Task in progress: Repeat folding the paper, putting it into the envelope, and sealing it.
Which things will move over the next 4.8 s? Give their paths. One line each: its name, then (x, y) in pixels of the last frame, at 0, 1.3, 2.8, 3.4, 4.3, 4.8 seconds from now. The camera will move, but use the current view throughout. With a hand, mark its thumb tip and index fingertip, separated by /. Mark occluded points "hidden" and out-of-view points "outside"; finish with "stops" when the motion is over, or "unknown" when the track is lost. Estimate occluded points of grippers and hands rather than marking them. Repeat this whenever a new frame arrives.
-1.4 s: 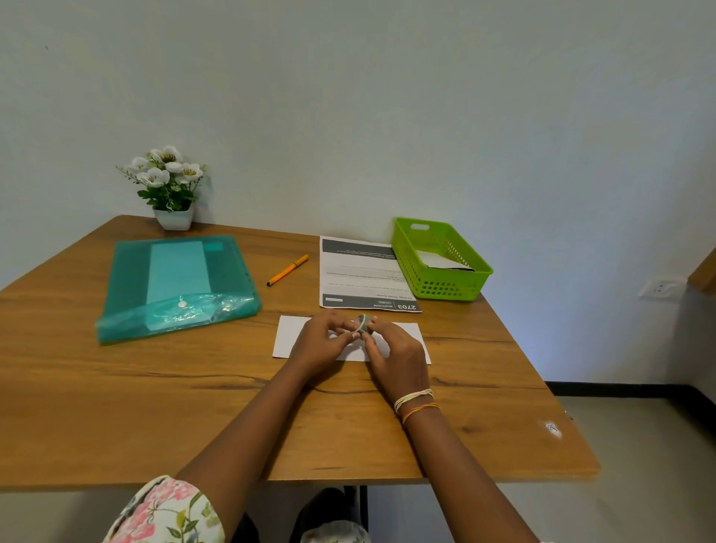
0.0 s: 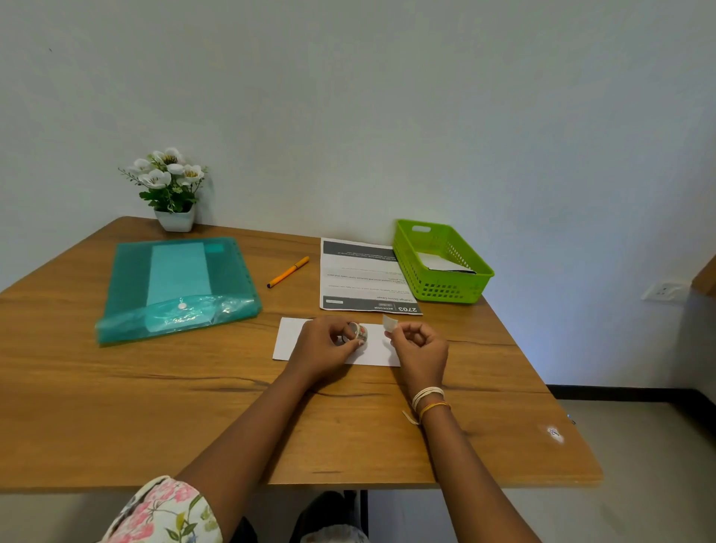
white envelope: (351, 343) (351, 343) (351, 343) (351, 343) (350, 354) (369, 390)
small roll of stamps: (356, 333) (304, 300) stops
postage stamp: (389, 324) (402, 328) (406, 336) (406, 335) (408, 332) (399, 330)
left hand: (360, 341)/(358, 341) (374, 347)/(374, 328) (376, 350)/(374, 329) (375, 349)/(373, 328) (379, 352)/(370, 329) (384, 361)/(354, 340)
right hand: (393, 328)/(394, 329) (403, 338)/(403, 339) (408, 337)/(405, 336) (404, 349)/(413, 326) (426, 350)/(420, 335) (424, 342)/(423, 331)

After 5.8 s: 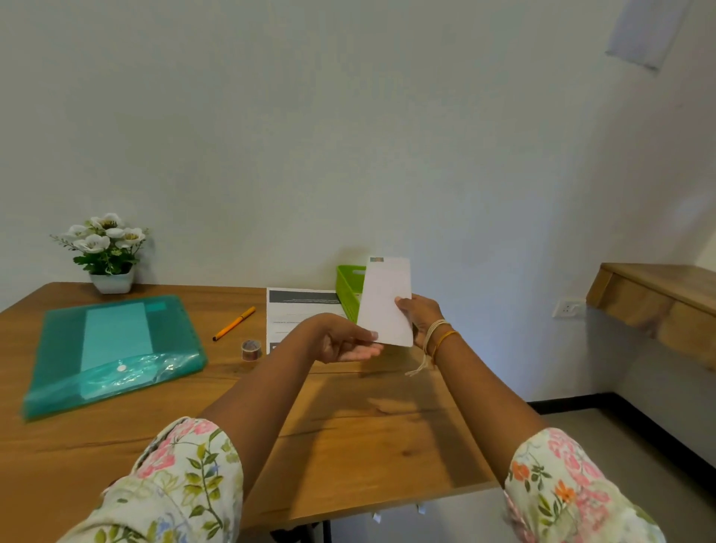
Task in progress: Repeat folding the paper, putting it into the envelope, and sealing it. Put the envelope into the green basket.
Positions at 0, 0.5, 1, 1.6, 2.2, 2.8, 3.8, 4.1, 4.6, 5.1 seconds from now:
printed paper sheet: (302, 313) (302, 313) (302, 313) (302, 313) (309, 317) (305, 348) (315, 393) (304, 401) (317, 401) (312, 403)
left hand: (376, 340)/(374, 347) (387, 320)/(384, 322) (377, 308)/(367, 309) (346, 337)/(342, 328) (275, 366)/(276, 354) (257, 365)/(260, 356) (221, 375)/(215, 356) (217, 365)/(221, 354) (263, 397)/(271, 387) (266, 386)/(261, 369)
right hand: (394, 305)/(394, 302) (397, 315)/(402, 310) (394, 306)/(398, 304) (367, 329)/(365, 316) (309, 353)/(309, 344) (307, 396)/(309, 399) (264, 406)/(277, 383) (269, 393)/(273, 377) (299, 370)/(295, 396) (299, 384)/(301, 374)

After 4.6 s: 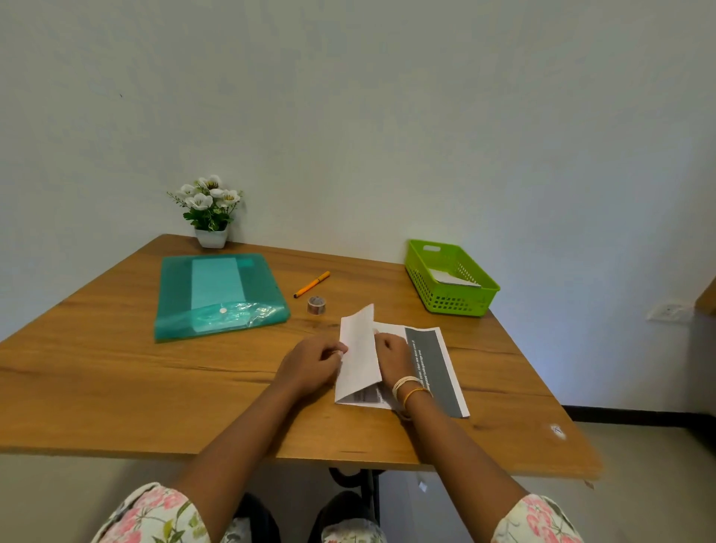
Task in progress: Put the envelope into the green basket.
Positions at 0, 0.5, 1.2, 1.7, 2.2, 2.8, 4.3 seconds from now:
printed paper sheet: (392, 364) (385, 365) (383, 361) (380, 360) (377, 351) (385, 355) (374, 348)
left hand: (341, 353)/(347, 346) (344, 344)/(338, 328) (352, 342)/(354, 321) (366, 366)/(367, 350) (352, 341)/(354, 331) (359, 351)/(364, 323) (359, 355)/(363, 331)
right hand: (374, 333)/(370, 357) (372, 347)/(374, 338) (363, 316)/(362, 337) (385, 351)/(395, 351) (400, 355)/(394, 354) (359, 335)/(367, 349) (369, 356)/(372, 332)

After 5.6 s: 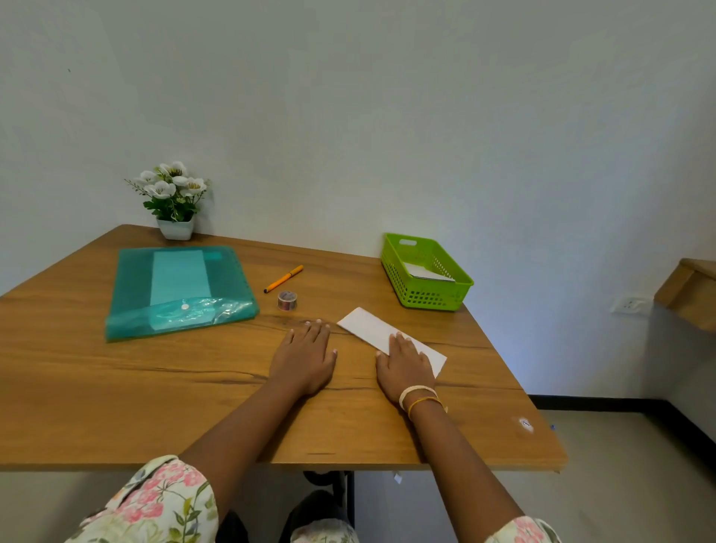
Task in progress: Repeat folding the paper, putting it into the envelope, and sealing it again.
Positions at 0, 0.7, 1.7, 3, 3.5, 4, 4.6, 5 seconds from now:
printed paper sheet: (390, 340) (376, 337) stops
teal plastic folder: (181, 291) (181, 291) (202, 296) (209, 300) (220, 302) (215, 293) (215, 288) (204, 280)
white envelope: (180, 287) (180, 287) (180, 287) (189, 285) (201, 289) (281, 320) (327, 313) (312, 321)
left hand: (336, 346)/(327, 319) (247, 336)/(240, 302) (222, 333)/(237, 320) (187, 317)/(189, 315) (195, 320)/(199, 317) (207, 320)/(206, 328) (256, 342)/(258, 319) (244, 330)/(226, 302)
right hand: (381, 351)/(394, 332) (300, 350)/(303, 329) (243, 321)/(252, 308) (257, 311)/(267, 315) (251, 312)/(263, 309) (348, 319)/(344, 320) (383, 329)/(381, 338) (371, 338)/(365, 342)

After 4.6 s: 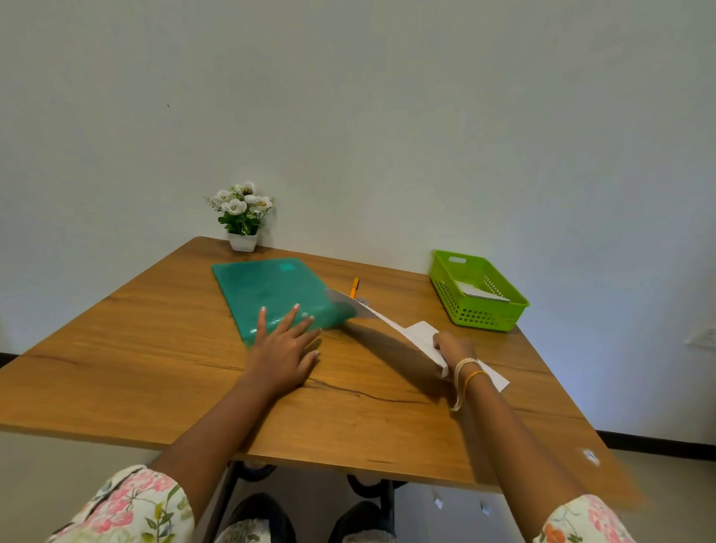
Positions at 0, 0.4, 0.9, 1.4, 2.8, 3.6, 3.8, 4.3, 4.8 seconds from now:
printed paper sheet: (445, 350) (445, 350) (445, 350) (445, 350) (452, 350) (472, 370) (486, 392) (463, 393) (449, 401)
teal plastic folder: (280, 297) (269, 289) (270, 283) stops
white envelope: (392, 326) (378, 332) (388, 337) (398, 343) (367, 340) (390, 322) (392, 323) (398, 322) (413, 329)
left hand: (319, 350)/(319, 328) (306, 337)/(290, 311) (361, 344)/(359, 312) (365, 363)/(372, 351) (368, 376)/(369, 367) (399, 348)/(396, 349) (401, 349)/(396, 350) (405, 354)/(403, 353) (411, 359)/(409, 356)
right hand: (437, 345)/(434, 354) (425, 353)/(419, 357) unknown

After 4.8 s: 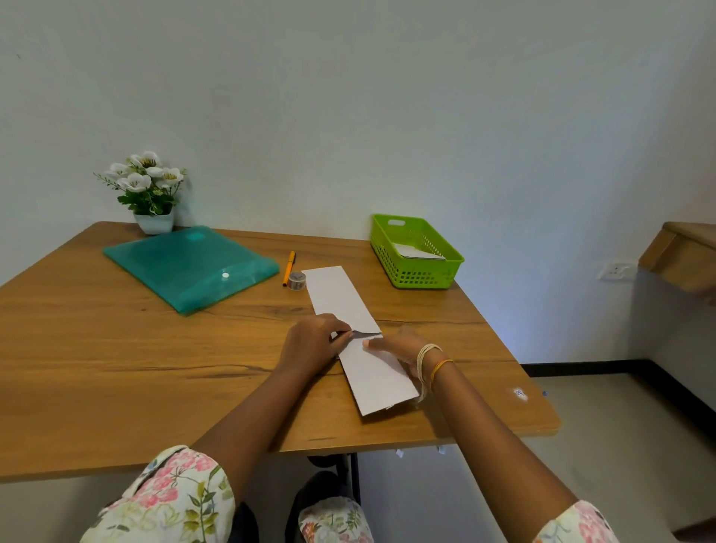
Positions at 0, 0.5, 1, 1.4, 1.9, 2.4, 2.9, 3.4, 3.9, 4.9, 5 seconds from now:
printed paper sheet: (376, 373) (364, 356) (350, 348) hidden hidden hidden hidden hidden hidden hidden hidden
left hand: (351, 330)/(349, 327) (351, 332)/(350, 326) (350, 331)/(349, 327) (348, 331)/(350, 327) (344, 327)/(349, 329) (347, 341)/(352, 336) (344, 358)/(354, 335) (342, 359)/(349, 335) (347, 361)/(351, 335) (306, 308)/(308, 301) (298, 308)/(301, 303)
right hand: (361, 345)/(380, 344) (364, 343)/(372, 341) (359, 343)/(370, 337) (365, 336)/(365, 325) (370, 343)/(366, 336) (368, 342)/(369, 341) (362, 349)/(361, 343) (378, 354)/(373, 339) (371, 335)/(381, 335) (389, 307)/(398, 307) (392, 311)/(405, 298)

